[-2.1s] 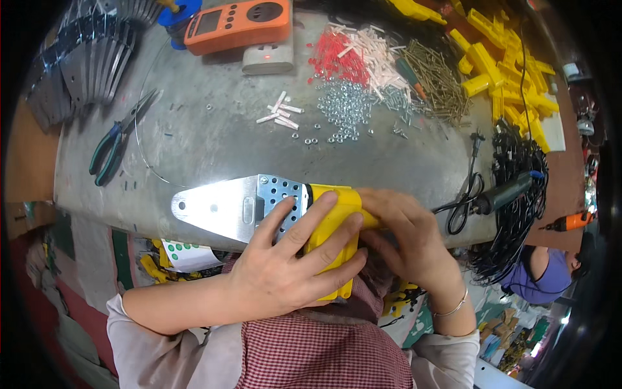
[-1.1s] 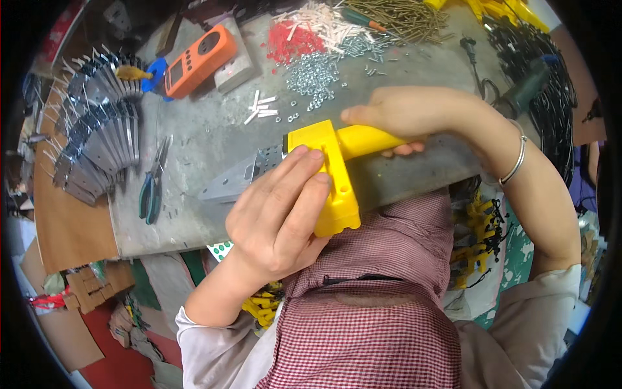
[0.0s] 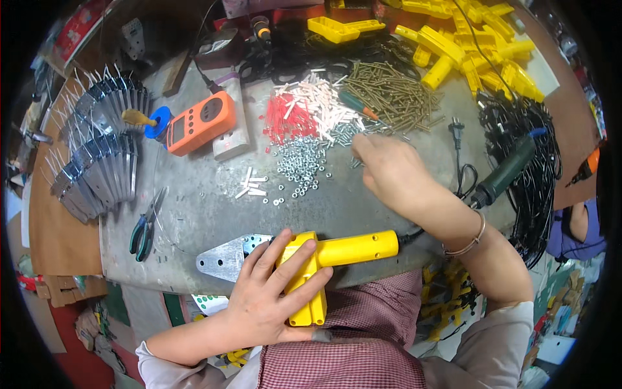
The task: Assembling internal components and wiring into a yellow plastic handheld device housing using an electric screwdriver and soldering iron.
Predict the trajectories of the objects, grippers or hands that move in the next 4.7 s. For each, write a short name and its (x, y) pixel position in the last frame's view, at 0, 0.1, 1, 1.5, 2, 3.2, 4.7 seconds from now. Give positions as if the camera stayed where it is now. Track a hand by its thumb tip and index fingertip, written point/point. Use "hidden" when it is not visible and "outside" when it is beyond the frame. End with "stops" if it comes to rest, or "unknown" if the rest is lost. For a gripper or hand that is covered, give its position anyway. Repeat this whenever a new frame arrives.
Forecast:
yellow pipe welder with metal heating plate: (296, 255) (299, 256) (296, 257) (296, 257) (296, 257) (297, 259) (291, 267)
small silver screw: hidden hidden (372, 163) (372, 236) (378, 252) stops
left hand: (322, 327)/(326, 273) (314, 319)/(316, 265) (314, 149)/(319, 141) (317, 156)/(321, 147) (326, 152)/(333, 144) (280, 252)/(297, 235) (329, 212)/(344, 198)
right hand: (369, 170)/(364, 153) (370, 170)/(368, 155) (386, 174)/(386, 169) (390, 231)/(383, 224) (398, 235)/(393, 227) (391, 260)/(388, 248) (374, 296)/(372, 290)

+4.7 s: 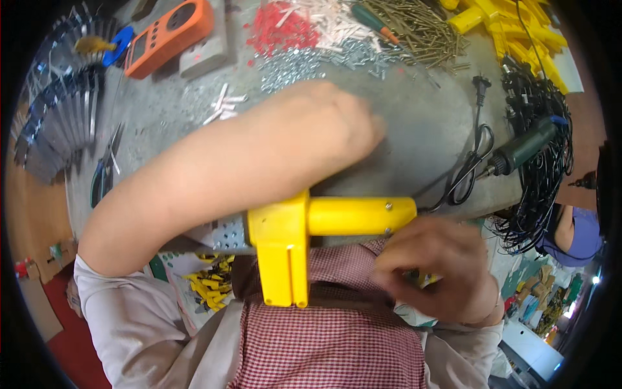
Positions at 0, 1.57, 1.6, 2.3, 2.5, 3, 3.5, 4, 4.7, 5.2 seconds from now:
yellow pipe welder with metal heating plate: (279, 220) (297, 196) (293, 199) (286, 213) (303, 232) (298, 223) (302, 213) (294, 214) (288, 209) (297, 210)
dark green electric screwdriver: (523, 147) (523, 147) (523, 147) (523, 147) (523, 147) (523, 147) (523, 147) (523, 147) (570, 220) (536, 236)
long brass screw: hidden hidden hidden (476, 64) (437, 155) (313, 156) hidden hidden hidden hidden
long brass screw: hidden hidden hidden (477, 69) (441, 161) (352, 221) hidden hidden hidden hidden
left hand: (335, 147)/(358, 131) (270, 303)/(274, 291) (270, 305)/(272, 292) (261, 266)/(274, 253) (311, 233)/(336, 205) (292, 181)/(323, 143) (324, 204)/(368, 190) (325, 207)/(356, 190) (316, 202)/(352, 162) (369, 223)/(371, 202)
right hand: (387, 268)/(388, 264) (332, 301)/(318, 288) (347, 288)/(336, 280) (480, 71)/(482, 66) (445, 163)/(450, 149) (373, 241)/(383, 231) (332, 228)/(344, 223) (516, 174)/(540, 165) unknown

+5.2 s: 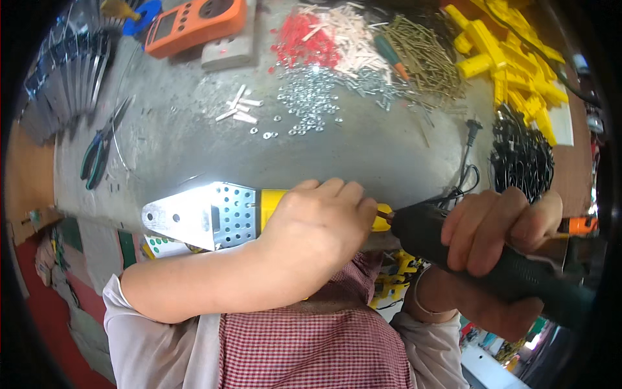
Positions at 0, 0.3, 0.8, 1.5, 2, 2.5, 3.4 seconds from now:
yellow pipe welder with metal heating plate: (287, 214) (292, 215) (293, 213) (322, 217) (327, 167) stops
dark green electric screwdriver: (486, 258) (444, 254) (446, 276) (95, 249) (320, 334) (279, 356) (330, 348)
left hand: (349, 233)/(354, 215) (355, 237)/(357, 223) (350, 230)/(355, 218) (312, 288)/(334, 267) (333, 240)/(355, 209) (333, 224)/(363, 196) (343, 231)/(356, 206)
right hand: (527, 336)/(529, 222) (499, 328)/(512, 230) (508, 298)/(505, 277) unknown

